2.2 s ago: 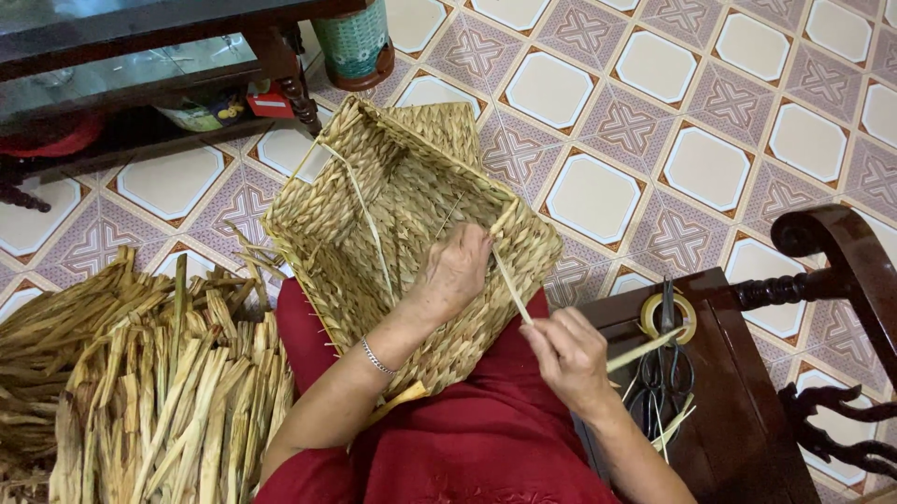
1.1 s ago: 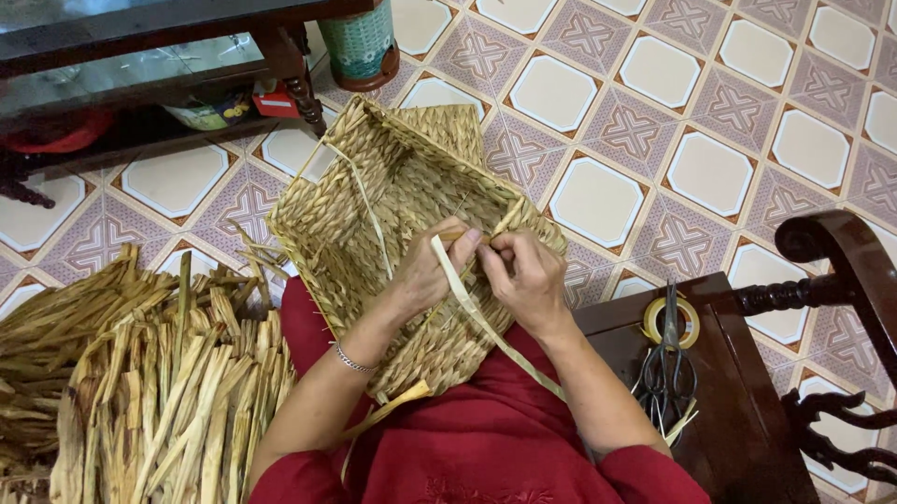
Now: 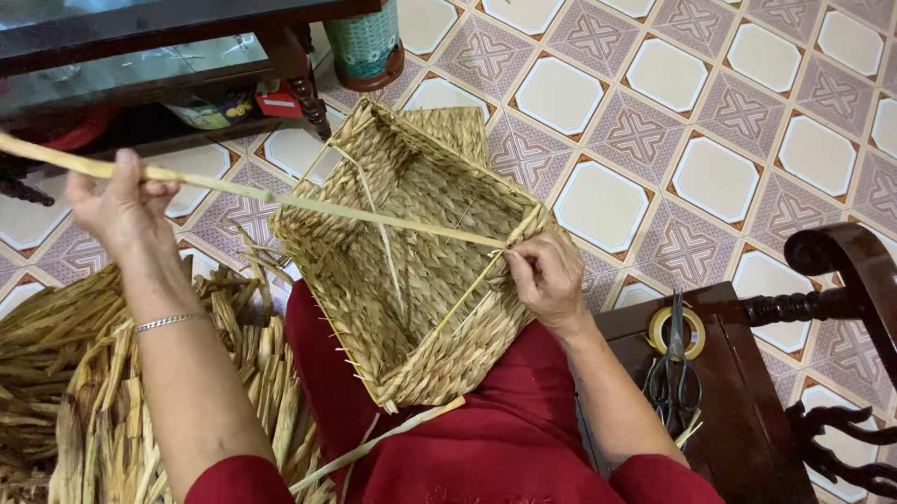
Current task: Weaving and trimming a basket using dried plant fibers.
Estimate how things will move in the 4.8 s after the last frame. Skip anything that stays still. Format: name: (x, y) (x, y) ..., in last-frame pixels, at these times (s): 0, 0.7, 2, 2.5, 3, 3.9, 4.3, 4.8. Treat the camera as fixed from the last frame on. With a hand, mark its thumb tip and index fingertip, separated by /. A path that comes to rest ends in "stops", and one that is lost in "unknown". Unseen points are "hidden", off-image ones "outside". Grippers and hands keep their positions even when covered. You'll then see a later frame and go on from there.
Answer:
long flat dried fiber strip: (252, 193) (246, 227) (362, 188) (353, 163) (373, 122) (395, 88) (374, 108) (363, 142)
left hand: (129, 150)/(89, 150) (34, 206)/(57, 207) (477, 237)/(479, 224) (479, 247)/(488, 240) (487, 247)/(490, 239) (484, 251)/(487, 238) (488, 250)/(490, 239) (479, 240)/(485, 232)
right hand: (511, 248)/(519, 257) (500, 256)/(506, 252) (501, 256)/(510, 253) (500, 257)/(508, 252) (501, 260)/(510, 251) (501, 263)/(514, 256) (502, 261)/(508, 248) (496, 269)/(496, 256)

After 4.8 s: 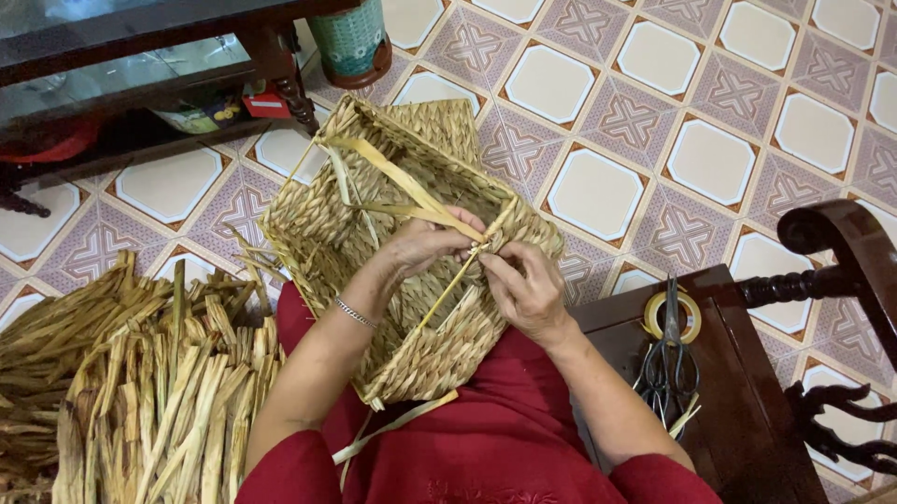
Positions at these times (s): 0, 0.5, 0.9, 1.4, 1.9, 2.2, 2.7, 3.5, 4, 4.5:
long flat dried fiber strip: (350, 146) (361, 146) (372, 156) (370, 121) (370, 131) (369, 107) (375, 125) (546, 313) (581, 358) (573, 391)
right hand: (489, 267)/(488, 254) (492, 269)/(488, 256) (491, 272)/(488, 259) (494, 270)/(498, 254) (488, 265)/(498, 250) (485, 266)/(496, 255) (486, 267)/(495, 262) (629, 392)/(639, 392) (676, 475)/(693, 477) (619, 385)/(623, 368)

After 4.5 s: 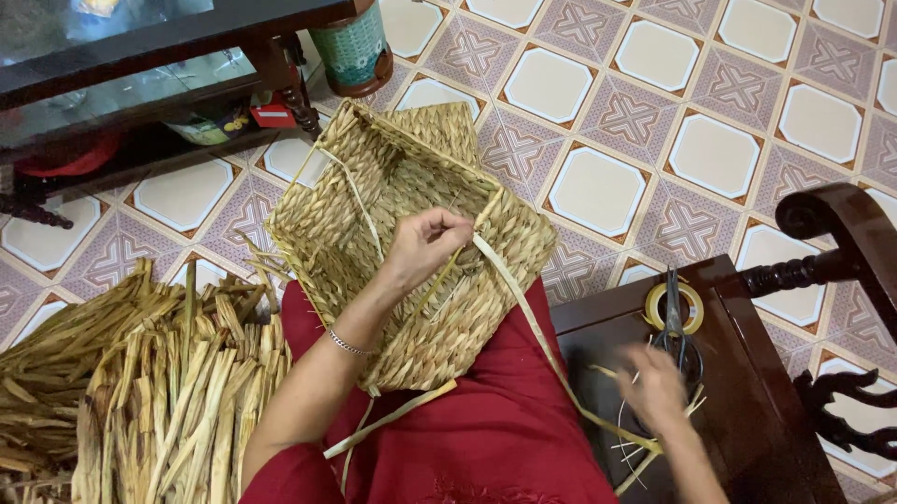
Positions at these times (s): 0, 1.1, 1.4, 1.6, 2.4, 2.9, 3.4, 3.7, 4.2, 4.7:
long flat dried fiber strip: (563, 378) (539, 350) (535, 341) (534, 342) (485, 268) (499, 305) (498, 332) (324, 235) (238, 180) (260, 190)
left hand: (466, 236)/(469, 232) (463, 250)/(465, 243) (464, 262)/(468, 237) (456, 258)/(467, 230) (467, 243)/(461, 246) (465, 248)/(462, 226) (432, 217)/(442, 223) (291, 167)/(313, 179) (91, 159)/(83, 153) (68, 181)/(31, 150)
right hand: (618, 377)/(621, 360) (484, 249)/(510, 209) (482, 246)/(510, 189) (482, 248)/(510, 189) (491, 283)/(500, 290) (500, 307)/(505, 323) (479, 241)/(491, 188) (477, 238)/(490, 183) (489, 202)/(492, 156) (483, 235)/(518, 160)

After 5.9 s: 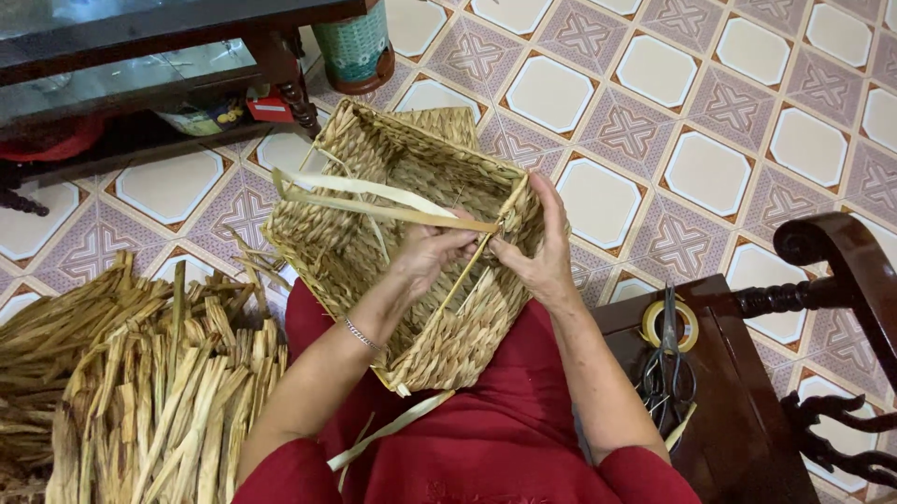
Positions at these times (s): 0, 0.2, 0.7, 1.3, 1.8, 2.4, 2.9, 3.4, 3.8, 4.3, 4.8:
long flat dried fiber strip: (315, 193) (329, 203) (337, 199) (358, 185) (406, 188) (586, 356) (574, 368) (491, 247) (501, 244) (507, 258) (526, 298)
left hand: (473, 234)/(474, 223) (474, 238)/(477, 224) (476, 238)/(478, 228) (470, 233)/(479, 235) (481, 239)/(485, 231) (484, 240)/(487, 226) (481, 232)/(487, 229) (478, 215)/(480, 222) (487, 213)/(486, 214) (483, 239)/(489, 223) (482, 236)/(482, 227)
right hand: (493, 246)/(536, 177) (492, 245)/(529, 191) (497, 244)/(511, 238) (486, 251)/(500, 245) (549, 309)/(557, 311) (697, 450)/(701, 451) (620, 359)/(626, 342) (497, 258)/(498, 262) (510, 252)/(515, 268) (514, 266)/(525, 281) (524, 284)/(522, 302)

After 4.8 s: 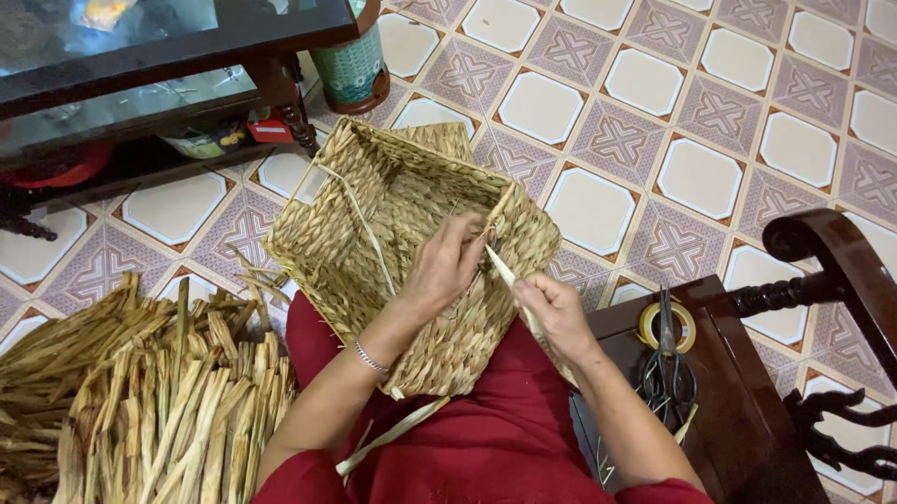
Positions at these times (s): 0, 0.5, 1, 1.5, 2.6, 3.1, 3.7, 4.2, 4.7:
long flat dried fiber strip: (521, 301) (531, 345) (521, 327) (328, 176) (264, 143) (264, 144) (422, 202) (429, 222) (306, 213)
left hand: (476, 241)/(476, 233) (476, 241)/(472, 241) (464, 224)/(474, 235) (315, 110)/(332, 126) (95, 40)/(102, 57) (62, 86)/(70, 77) (123, 164)/(109, 131) (399, 231)/(409, 214) (137, 199)/(117, 205)
right hand: (519, 287)/(518, 305) (521, 262)/(509, 272) (482, 248)/(499, 188) (483, 254)/(501, 192) (499, 234)/(507, 191) (480, 249)/(480, 243) (489, 230)/(493, 228) (501, 228)/(502, 226) (507, 226)/(509, 225)

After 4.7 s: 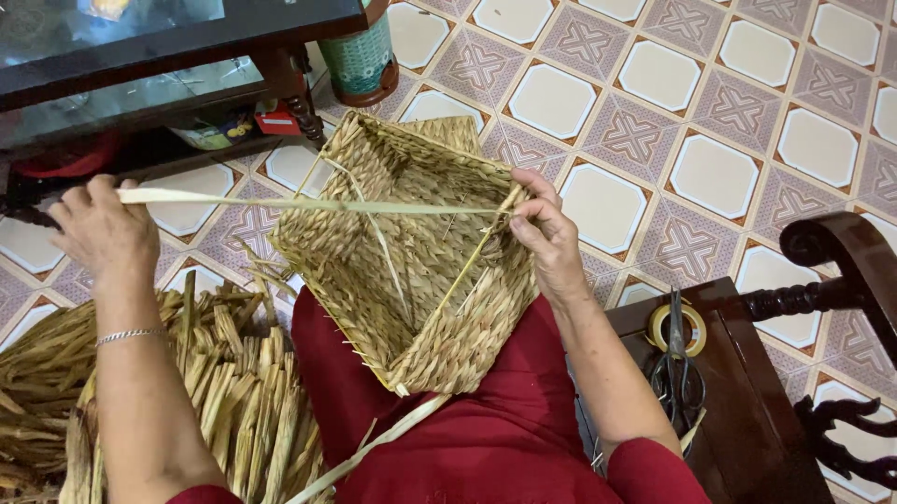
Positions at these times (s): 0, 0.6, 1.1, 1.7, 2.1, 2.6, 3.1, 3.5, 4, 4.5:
long flat dried fiber strip: (308, 204) (334, 83) (355, 106) (370, 145) (359, 144) (353, 118) (413, 172) (478, 241) (463, 239) (527, 315)
left hand: (137, 187)/(117, 193) (450, 218)/(452, 222) (463, 224)/(462, 217) (477, 238)/(473, 226) (469, 234)/(472, 220) (468, 237)/(474, 233) (449, 203)/(457, 207) (480, 230)/(483, 225) stops
right hand: (513, 223)/(515, 223) (498, 226)/(500, 223) (489, 246)/(500, 206) (490, 248)/(505, 244) (485, 250)/(497, 241) (483, 250)/(492, 241) (504, 282)/(513, 282) (587, 390)/(579, 380) (572, 343)/(570, 326) (546, 344)/(554, 347)

